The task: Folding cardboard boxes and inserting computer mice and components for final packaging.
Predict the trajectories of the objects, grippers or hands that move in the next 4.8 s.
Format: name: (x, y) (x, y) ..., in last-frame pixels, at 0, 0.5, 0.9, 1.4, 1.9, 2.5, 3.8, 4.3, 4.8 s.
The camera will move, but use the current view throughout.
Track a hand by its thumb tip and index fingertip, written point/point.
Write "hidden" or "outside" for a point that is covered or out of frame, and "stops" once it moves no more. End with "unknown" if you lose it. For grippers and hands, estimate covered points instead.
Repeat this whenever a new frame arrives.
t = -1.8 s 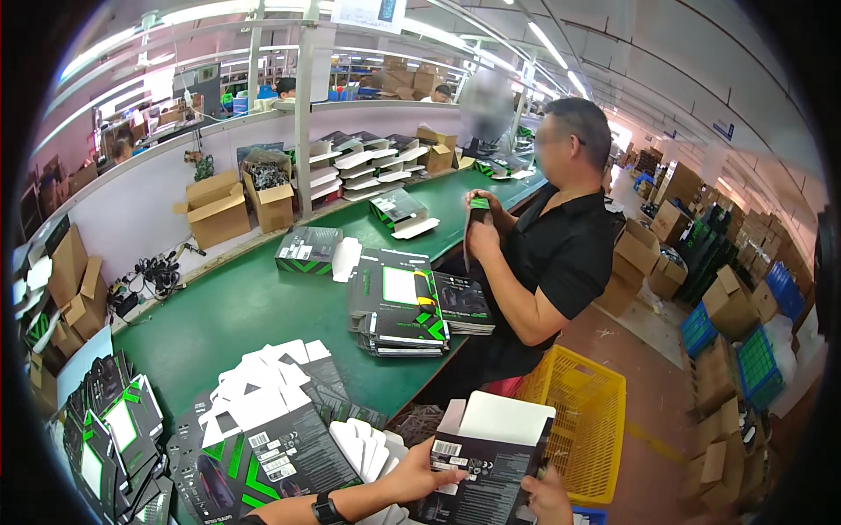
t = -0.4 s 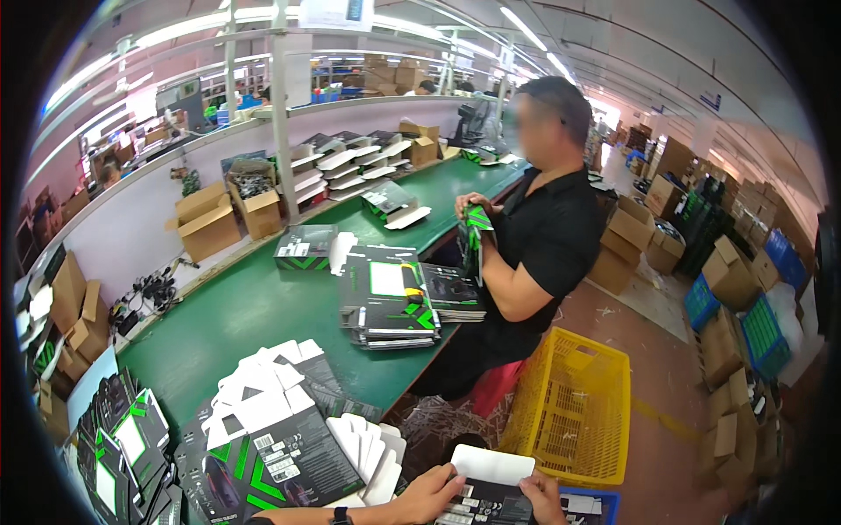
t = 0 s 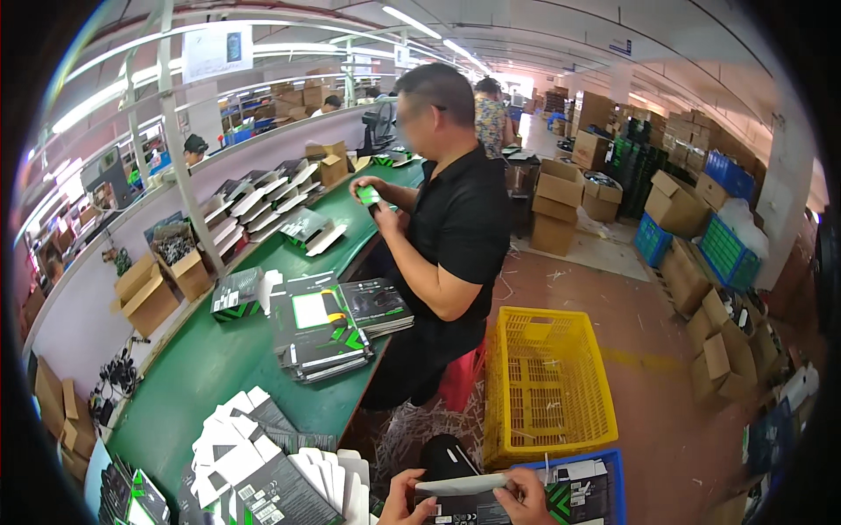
black and green mouse box: (467, 507) (464, 520) outside outside outside (312, 470) (167, 348) stops
flat black and green mouse box with window: (273, 496) (273, 496) (273, 496) (273, 496) (273, 496) (273, 496) outside outside outside
left hand: (428, 497)/(427, 479) (426, 495)/(424, 490) (429, 513)/(444, 506) outside/(441, 521) outside/(438, 520) (266, 462)/(235, 436) (357, 509)/(340, 487) outside/(389, 518) outside/(393, 519)
right hand: (497, 489)/(504, 471) (478, 486)/(478, 484) (488, 491)/(479, 488) (505, 495)/(486, 504) (490, 506)/(482, 506) (529, 457)/(520, 462) (393, 504)/(409, 494) (399, 514)/(422, 502) (397, 511)/(421, 499)

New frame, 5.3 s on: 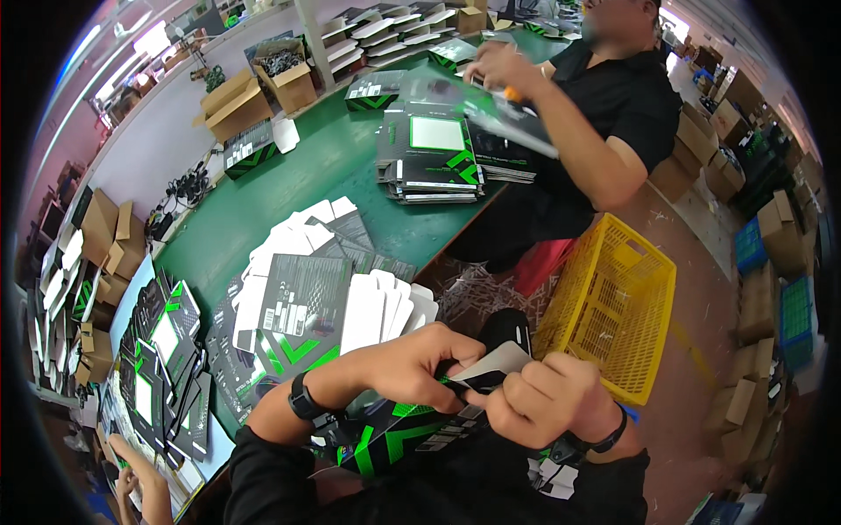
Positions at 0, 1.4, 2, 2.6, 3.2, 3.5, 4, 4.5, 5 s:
flat black and green mouse box with window: (410, 420) (365, 337) (368, 297) (337, 301) (345, 309) stops
small white cardboard scrap: hidden (512, 262) (497, 229) (501, 269) (495, 251) (514, 250) (496, 252) (505, 250) (507, 254)
left hand: (451, 407)/(449, 386) (429, 365)/(448, 382) (437, 360)/(434, 369) (432, 346)/(423, 348) (439, 361)/(433, 362) (439, 360)/(431, 362) (437, 361)/(432, 364) (446, 365)/(436, 366) (438, 362)/(434, 367)
right hand: (486, 391)/(508, 397) (521, 264)/(546, 270) (493, 241)/(528, 252) (489, 285)/(510, 289) (488, 261)/(504, 268) (500, 260)/(516, 269) (490, 263)/(507, 269) stops

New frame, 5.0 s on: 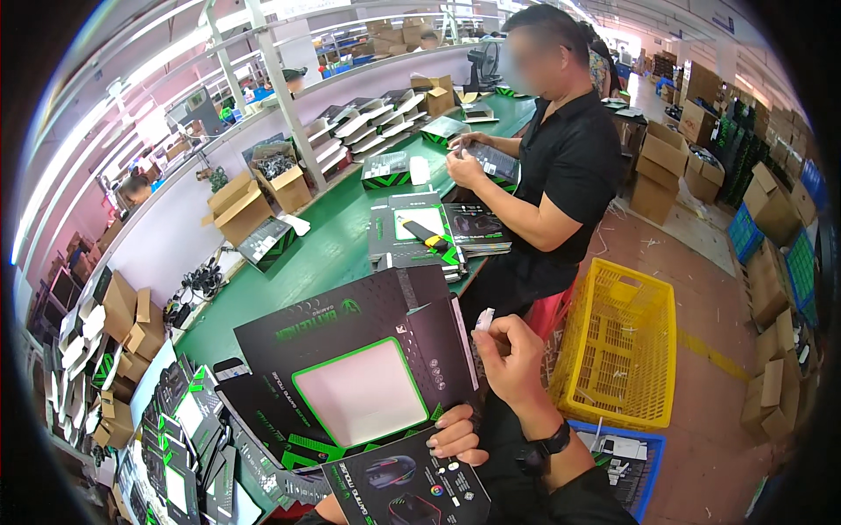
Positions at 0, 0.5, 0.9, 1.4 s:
flat black and green mouse box with window: (357, 390) (353, 380) (325, 357) (444, 386)
small white cardboard scrap: (484, 320) (454, 339) (470, 330) hidden
left hand: (438, 419)/(435, 424) (430, 416)/(425, 419) (370, 365)/(374, 364) (379, 351)/(381, 352)
right hand: (473, 333)/(489, 336) (445, 353)/(473, 362) (460, 347)/(484, 344) (538, 325)/(553, 314)

